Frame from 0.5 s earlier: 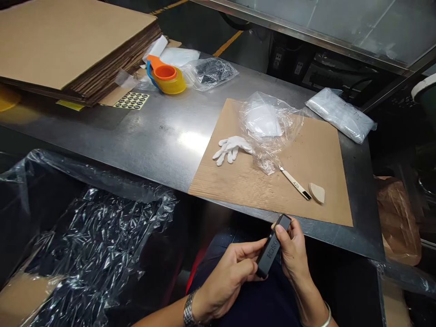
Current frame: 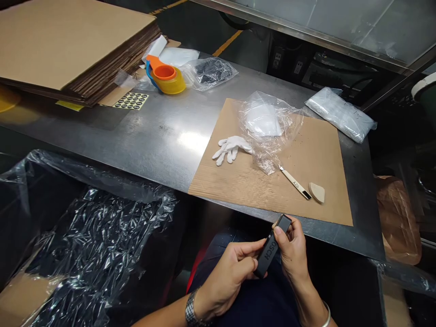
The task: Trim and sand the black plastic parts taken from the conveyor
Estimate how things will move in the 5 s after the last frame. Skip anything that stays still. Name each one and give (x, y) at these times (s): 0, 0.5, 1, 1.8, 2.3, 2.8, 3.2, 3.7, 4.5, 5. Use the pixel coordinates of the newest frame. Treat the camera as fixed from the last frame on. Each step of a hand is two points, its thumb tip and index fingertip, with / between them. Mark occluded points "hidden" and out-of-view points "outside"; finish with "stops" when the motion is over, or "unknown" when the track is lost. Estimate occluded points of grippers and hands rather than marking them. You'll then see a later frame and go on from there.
black plastic housing: (273, 246) (273, 246) (273, 246) (273, 247) (273, 247) (274, 247) (274, 248) (272, 248) (274, 242) (270, 234)
left hand: (265, 264)/(277, 239) (265, 266)/(278, 241) (267, 256)/(277, 242) (266, 259)/(278, 244) (266, 261)/(278, 245) (267, 265)/(276, 244) (268, 277)/(273, 243) (264, 279)/(274, 248) (265, 248)/(267, 236) (260, 227)/(269, 233)
right hand: (276, 227)/(281, 220) (277, 227)/(282, 220) (276, 230)/(284, 219) (276, 231)/(283, 220) (274, 231)/(283, 220) (277, 228)/(278, 224) (280, 226)/(274, 223) (282, 228)/(278, 216) (277, 227)/(286, 215) (273, 211)/(277, 210)

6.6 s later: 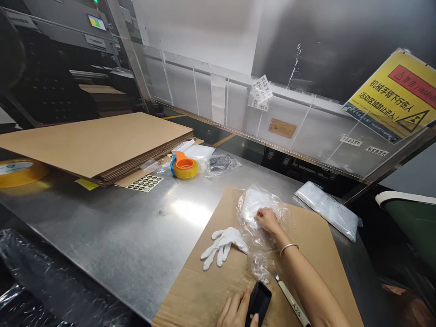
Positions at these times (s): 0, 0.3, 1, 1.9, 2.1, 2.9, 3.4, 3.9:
black plastic housing: hidden hidden (252, 314) (252, 314) (252, 314) outside outside outside
small clear plastic bag: (257, 208) (258, 212) (275, 241) (264, 260) (258, 271) (240, 305) outside outside
right hand: (256, 214)/(257, 210) (262, 212)/(262, 209) (280, 238)/(276, 246) (266, 275)/(274, 281) (265, 276)/(272, 285) outside outside outside

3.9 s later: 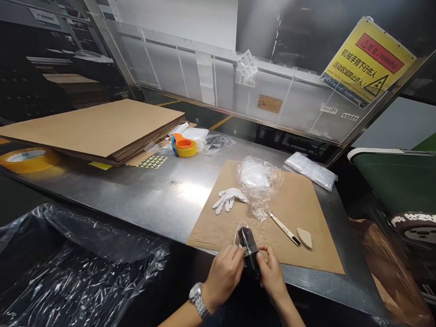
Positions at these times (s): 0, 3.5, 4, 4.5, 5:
black plastic housing: hidden outside (400, 180) (271, 231) (269, 251)
beige sanding block: (305, 237) (305, 237) (305, 237) (301, 233) (272, 270)
right hand: (259, 252)/(256, 249) (433, 173)/outside (392, 186)/(399, 180) (300, 230)/(299, 225) (287, 282)/(277, 256)

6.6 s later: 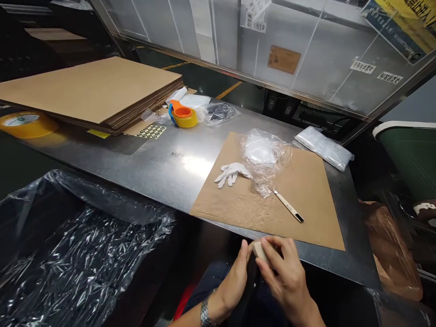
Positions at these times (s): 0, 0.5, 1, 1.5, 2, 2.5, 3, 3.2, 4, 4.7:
black plastic housing: (250, 277) (249, 274) (243, 260) (253, 262) (259, 263) (258, 282) (255, 278) (252, 272) (234, 242) (226, 239)
beige sanding block: (261, 253) (253, 278) (252, 298) (314, 217) (317, 216) stops
cream utility knife: (288, 206) (288, 206) (288, 206) (288, 206) (288, 206) (288, 206) (288, 206) (286, 203) (278, 261) (249, 303)
left hand: (248, 238)/(267, 237) (252, 231)/(262, 232) (240, 221)/(251, 227) (245, 222)/(261, 219) (273, 279)/(268, 252) (266, 285)/(268, 277) (256, 252)/(270, 260) (251, 242)/(268, 257) (230, 219)/(248, 229) (216, 219)/(227, 208)
right hand: (263, 260)/(258, 243) (252, 290)/(248, 271) (256, 307)/(251, 278) (310, 216)/(315, 210) (272, 263)/(266, 247) (271, 277)/(268, 264) (275, 241)/(268, 249) (284, 212)/(283, 208) (275, 262)/(267, 250) (238, 290)/(236, 318)

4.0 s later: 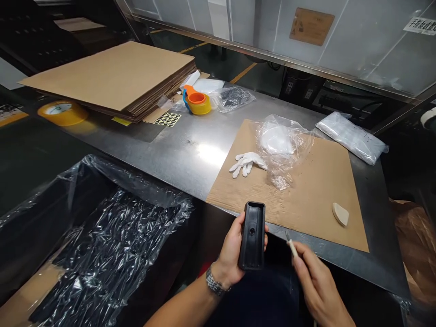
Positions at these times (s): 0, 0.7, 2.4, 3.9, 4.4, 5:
black plastic housing: (253, 236) (245, 232) (238, 232) (220, 238) (226, 235) (240, 235)
cream utility knife: (298, 259) (266, 298) (258, 295) (253, 294) (258, 289) (275, 278)
left hand: (247, 212)/(266, 224) (234, 211)/(243, 200) (222, 220)/(231, 202) (198, 240)/(200, 214) (208, 226)/(210, 207) (228, 215)/(247, 220)
right hand: (295, 261)/(286, 247) (257, 286)/(254, 310) (249, 280)/(249, 307) (256, 287)/(253, 273) (263, 289)/(257, 271) (276, 283)/(271, 263)

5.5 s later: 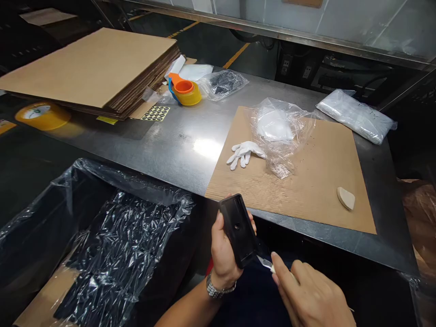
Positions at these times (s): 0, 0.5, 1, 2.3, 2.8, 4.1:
black plastic housing: (240, 230) (242, 231) (246, 230) (251, 227) (259, 236) (272, 262)
cream utility knife: (278, 273) (280, 273) (284, 267) (306, 241) (318, 197) (318, 197)
left hand: (223, 212)/(242, 205) (225, 213)/(234, 196) (235, 207)/(255, 215) (244, 205)/(264, 216) (256, 212)/(274, 226) (277, 229)/(284, 244)
right hand: (279, 275)/(273, 256) (281, 275)/(276, 256) (285, 270)/(278, 254) (297, 221)/(287, 223) (294, 212)/(285, 205) (261, 277)/(260, 272)

